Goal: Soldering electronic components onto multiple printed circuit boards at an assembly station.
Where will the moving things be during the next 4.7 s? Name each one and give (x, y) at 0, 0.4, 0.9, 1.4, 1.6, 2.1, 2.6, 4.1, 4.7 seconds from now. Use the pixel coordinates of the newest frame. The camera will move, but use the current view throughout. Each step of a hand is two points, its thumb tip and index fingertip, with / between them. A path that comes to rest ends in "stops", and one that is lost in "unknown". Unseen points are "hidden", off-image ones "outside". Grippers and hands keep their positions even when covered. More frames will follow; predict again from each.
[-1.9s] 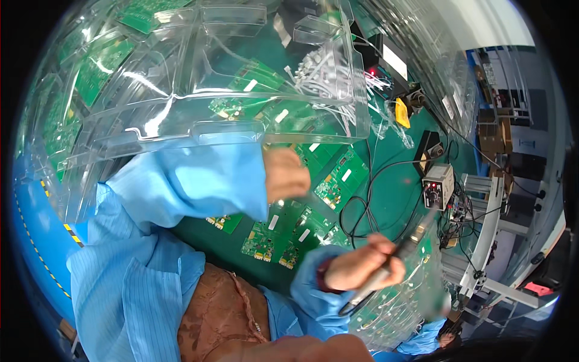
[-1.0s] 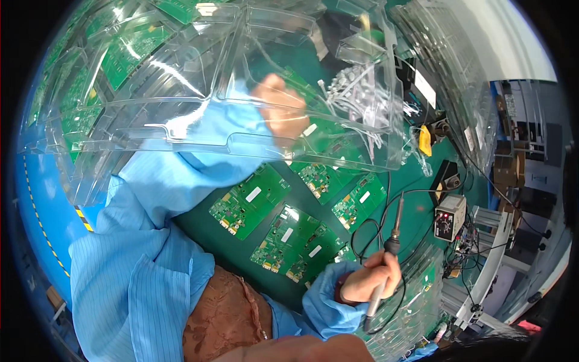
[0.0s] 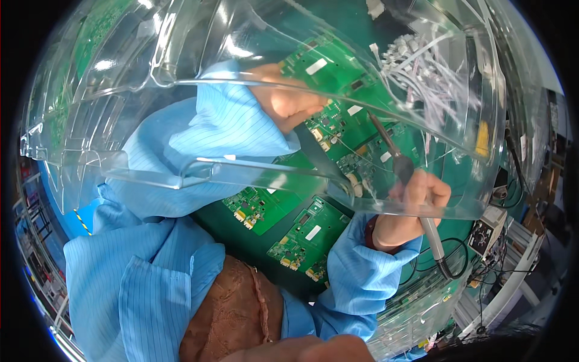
soldering iron: (414, 190) (403, 188) (394, 189) (386, 182) (387, 183) (386, 180) (398, 185) (384, 183) (381, 180)
left hand: (318, 110)/(329, 101) (313, 103)/(319, 101) (317, 110)/(323, 111) stops
right hand: (421, 173)/(419, 180) (405, 170)/(409, 181) (386, 162)/(396, 184) (382, 158)/(391, 181) (381, 157)/(390, 180) (380, 153)/(388, 181) (395, 162)/(402, 175) (374, 162)/(386, 172) (367, 158)/(381, 170)

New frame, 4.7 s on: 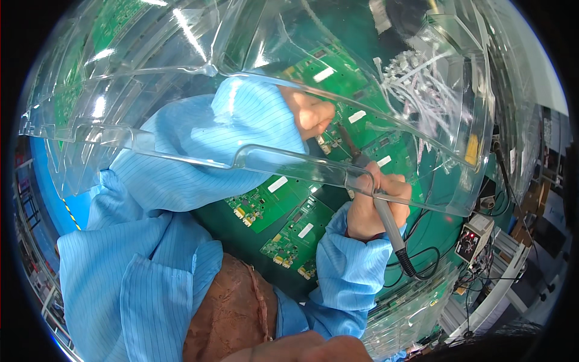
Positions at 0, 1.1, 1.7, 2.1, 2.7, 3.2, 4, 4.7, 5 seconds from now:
soldering iron: (374, 186) (372, 188) (372, 188) (373, 189) (370, 189) (394, 204) (393, 123) (371, 124) (367, 129)
solder wire: (337, 148) (331, 144) (331, 145) (331, 145) (330, 145) (320, 136) (290, 132) (273, 123) (275, 131)
left hand: (320, 121)/(323, 119) (313, 116)/(318, 114) (316, 118)/(323, 117) (314, 117)/(324, 116) (317, 118)/(324, 117) (305, 90)/(300, 85) (264, 104)/(273, 98) (264, 67)/(269, 68) (274, 78)/(273, 76)
right hand: (362, 164)/(374, 176) (364, 165)/(373, 181) (363, 163)/(372, 177) (363, 167)/(373, 181) (361, 164)/(371, 179) (391, 176)/(394, 193) (387, 97)/(390, 109) (351, 93)/(359, 107) (346, 97)/(357, 111)

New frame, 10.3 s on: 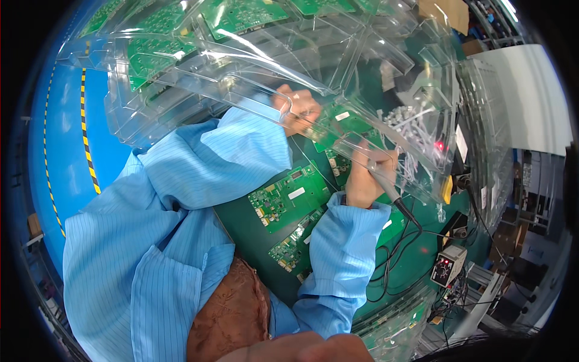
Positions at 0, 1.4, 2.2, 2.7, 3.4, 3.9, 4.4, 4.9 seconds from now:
soldering iron: (373, 167) (424, 343) (461, 241) (474, 283) (429, 325) (413, 316) (406, 323) (387, 342)
solder wire: (306, 157) hidden (414, 209) stops
small bunch of white cables: hidden hidden hidden (468, 140) (306, 169) (285, 155) stops
left hand: (311, 119)/(309, 118) (420, 214)/(425, 212) (409, 138)/(424, 133) (452, 136)/(447, 132) (294, 141)/(302, 139) (264, 231)/(290, 216) (274, 235)/(291, 219) (278, 144)/(288, 145)
right hand: (357, 141)/(366, 153) (440, 340)/(432, 338) (466, 231)/(466, 231) (485, 274)/(485, 269) (433, 330)/(443, 319) (414, 320)/(422, 312) (405, 330)/(417, 321) (379, 351)/(396, 342)

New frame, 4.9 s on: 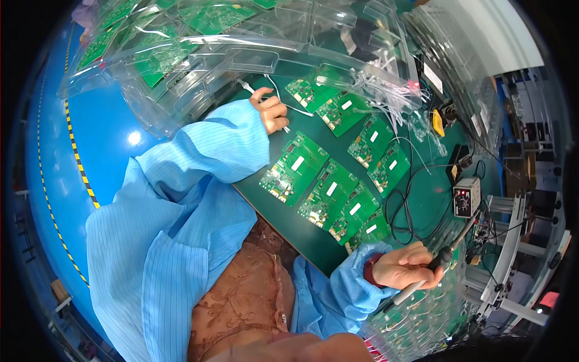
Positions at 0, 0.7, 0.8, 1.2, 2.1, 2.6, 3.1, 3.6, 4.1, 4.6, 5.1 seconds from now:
soldering iron: (434, 264) (352, 230) (353, 226) (356, 222) (352, 215) (345, 229) (332, 213) (333, 211) (348, 212) (335, 212) (330, 211)
white cable with connector: (266, 107) (311, 190) (314, 195) (319, 203) (297, 187) (270, 169) stops
left hand: (275, 123)/(283, 121) (307, 196)/(306, 196) (312, 199)/(309, 200) (317, 211)/(319, 205) (299, 193)/(299, 190) (270, 176)/(268, 174) stops
right hand: (430, 278)/(443, 262) (317, 223)/(347, 224) (315, 220)/(348, 220) (322, 216)/(352, 216) (329, 216)/(345, 207) (320, 222)/(335, 217) (317, 194)/(330, 204) (318, 193)/(330, 205) (341, 191)/(346, 209) (322, 193)/(332, 208) (320, 189)/(330, 207)

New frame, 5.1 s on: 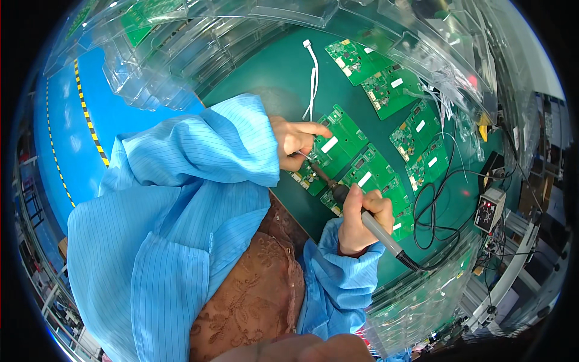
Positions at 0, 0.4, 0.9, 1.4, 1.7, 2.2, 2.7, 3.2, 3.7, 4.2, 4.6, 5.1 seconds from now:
soldering iron: (360, 212) (359, 210) (357, 211) (365, 217) (385, 232) (385, 225) (385, 223) (373, 207) (365, 204) (360, 201) (359, 201) (381, 212)
green circuit board: (328, 149) (328, 149) (328, 149) (328, 149) (328, 149) (322, 144) stops
right hand: (353, 184)/(361, 208) (349, 184)/(358, 204) (350, 184)/(358, 207) (359, 189)/(365, 212) (388, 205)/(386, 227) (388, 198)/(385, 221) (383, 192)/(385, 218) (363, 179)/(374, 200) (357, 177)/(364, 199) (347, 175)/(357, 192) (348, 175)/(358, 193) (377, 183)/(382, 207)

